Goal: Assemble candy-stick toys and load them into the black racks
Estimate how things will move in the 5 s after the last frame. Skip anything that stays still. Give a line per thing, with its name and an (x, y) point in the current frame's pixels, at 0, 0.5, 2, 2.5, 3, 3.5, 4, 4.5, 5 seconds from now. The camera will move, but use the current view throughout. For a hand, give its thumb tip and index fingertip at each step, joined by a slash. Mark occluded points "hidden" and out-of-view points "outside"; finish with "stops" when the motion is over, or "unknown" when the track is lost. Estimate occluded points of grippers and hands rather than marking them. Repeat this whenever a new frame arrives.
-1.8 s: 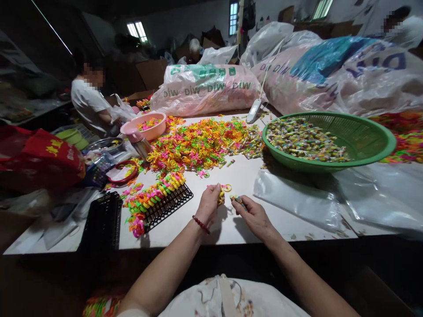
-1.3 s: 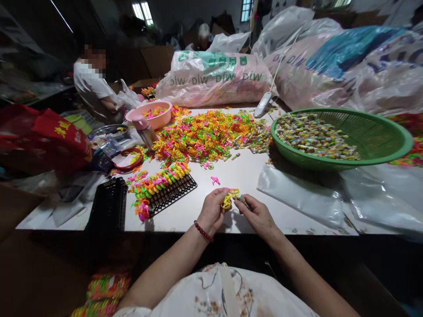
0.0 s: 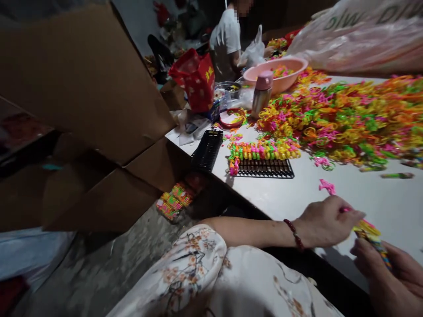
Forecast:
yellow and pink toy bicycle: (366, 229) (357, 231) (351, 230) outside outside outside outside outside outside
green and pink toy bicycle: hidden hidden hidden hidden hidden hidden (328, 194) outside (332, 200)
striped candy stick: (383, 254) (382, 245) (382, 253) outside hidden hidden hidden hidden hidden
striped candy stick: hidden hidden hidden hidden (368, 252) (370, 252) (366, 249) (362, 247) (359, 247)
left hand: (362, 215)/(347, 216) (360, 211)/(341, 219) (347, 212)/(331, 219) (342, 192)/(337, 178) (326, 171)/(328, 162) (335, 184)/(327, 176) (316, 195)/(313, 194) (397, 103)/outside (342, 195)/(329, 190)
right hand: (351, 240)/(355, 236) (365, 240)/(353, 240) (350, 239)/(347, 253) outside (374, 258)/(380, 247) (369, 255)/(378, 246) (369, 253)/(373, 244) (359, 253)/(366, 245) (362, 254)/(367, 244)

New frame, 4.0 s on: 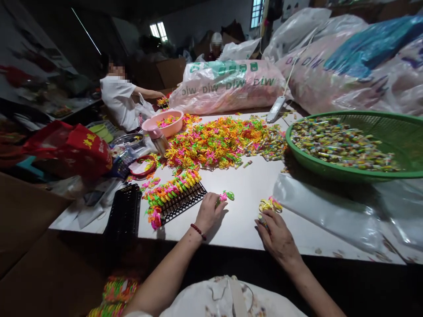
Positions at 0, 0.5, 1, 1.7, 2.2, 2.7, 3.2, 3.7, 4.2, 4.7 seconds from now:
green and pink toy bicycle: (226, 196) (220, 201) (232, 198) (230, 213) (236, 220) (235, 221) (246, 213) stops
striped candy stick: (261, 217) (260, 217) (259, 218) (242, 217) (243, 226) (241, 228) (259, 215) (258, 218) (258, 218) hidden
small bunch of candy sticks: hidden hidden hidden hidden hidden hidden hidden hidden (252, 176) (249, 203)
left hand: (222, 201)/(221, 201) (190, 153)/(198, 137) (230, 193)/(225, 193) (230, 201)/(228, 208) (232, 207)/(231, 211) (231, 210)/(230, 215) (234, 186)/(234, 183) (223, 175)/(223, 171) (216, 179)/(213, 182) (225, 187)/(218, 186)
right hand: (258, 222)/(257, 215) (256, 226)/(256, 217) (257, 225)/(256, 215) (239, 220)/(236, 217) (240, 223)/(239, 230) (237, 232)/(235, 234) (253, 208)/(255, 208) (234, 169)/(233, 164) (246, 175)/(245, 170) (247, 204)/(246, 191)

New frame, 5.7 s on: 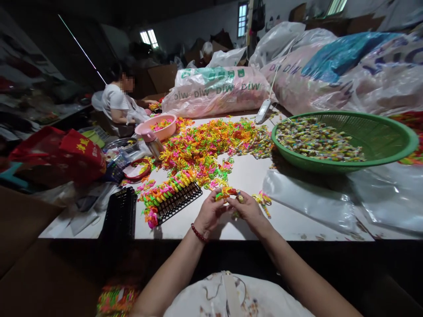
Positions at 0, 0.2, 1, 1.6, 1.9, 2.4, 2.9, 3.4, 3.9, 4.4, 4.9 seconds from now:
green and yellow toy bicycle: (221, 194) (224, 201) (217, 208) (222, 211) (224, 211) (224, 211) (227, 213) (227, 213) (239, 208) (243, 204) hidden
orange toy bicycle: (230, 191) (230, 197) (240, 174) stops
small bunch of candy sticks: (238, 202) (237, 204) (236, 209) (237, 212) (237, 213) (238, 218) (247, 215) (246, 218) (255, 213) (252, 209) (239, 209)
pink and yellow toy bicycle: hidden hidden hidden hidden hidden hidden hidden hidden hidden (211, 185) (228, 204)
left hand: (228, 200)/(225, 190) (232, 205)/(231, 196) (216, 192)/(217, 198) (220, 196)/(221, 199) (222, 196)/(222, 199) (225, 197)/(224, 201) (226, 197)/(226, 202) (227, 198)/(226, 202) (222, 191)/(224, 195) (215, 181)/(214, 187) (223, 197)/(227, 200)
right hand: (227, 198)/(228, 195) (228, 201)/(227, 201) (228, 208)/(226, 206) (230, 211)/(228, 209) (231, 213)/(229, 209) (233, 216)/(228, 211) (236, 210)/(233, 207) (236, 214)/(232, 211) (250, 212)/(246, 206) (244, 209)/(241, 208) (231, 211)/(230, 205)

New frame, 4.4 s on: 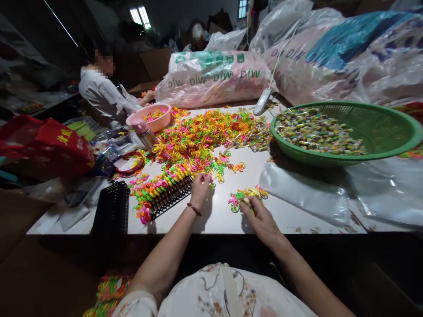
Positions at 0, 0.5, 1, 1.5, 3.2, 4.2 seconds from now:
small bunch of candy sticks: (249, 204) (236, 204) (233, 210) (233, 208) hidden hidden
pink and yellow toy bicycle: (208, 180) (225, 199) (226, 203) (223, 209) (229, 204) (221, 209)
left hand: (211, 175)/(211, 181) (219, 192)/(223, 195) (227, 197)/(225, 200) (222, 192)/(223, 202) unknown
right hand: (241, 204)/(238, 203) (228, 207)/(226, 200) (234, 210)/(230, 199) (233, 205)/(230, 207) (245, 209)/(237, 208) (238, 182)/(236, 184)

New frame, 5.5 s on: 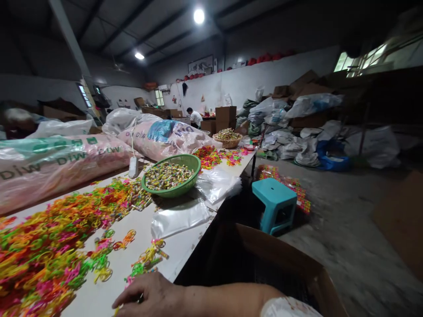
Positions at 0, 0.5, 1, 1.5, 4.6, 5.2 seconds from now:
handful of colorful plastic toys: (208, 157) (208, 157) (208, 157) (208, 157) hidden (193, 144)
right hand: outside/(110, 316) outside outside/(120, 315) outside unknown

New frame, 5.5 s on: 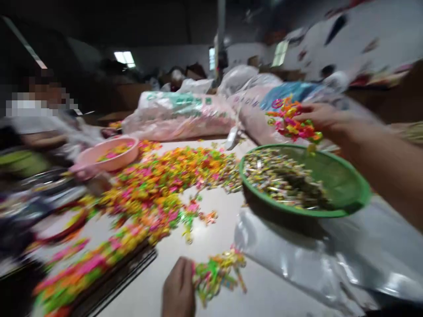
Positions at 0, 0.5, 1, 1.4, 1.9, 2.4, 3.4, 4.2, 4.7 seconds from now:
pink and yellow toy bicycle: hidden (198, 274) (194, 271) (197, 278) (206, 282) (200, 288) (200, 288) hidden hidden
handful of colorful plastic toys: (297, 171) (185, 207) (173, 227) stops
orange and green toy bicycle: hidden hidden hidden hidden hidden hidden (171, 256) (170, 301) (169, 315)
small bunch of candy sticks: hidden hidden hidden hidden hidden (227, 189) (223, 196) (183, 306) outside

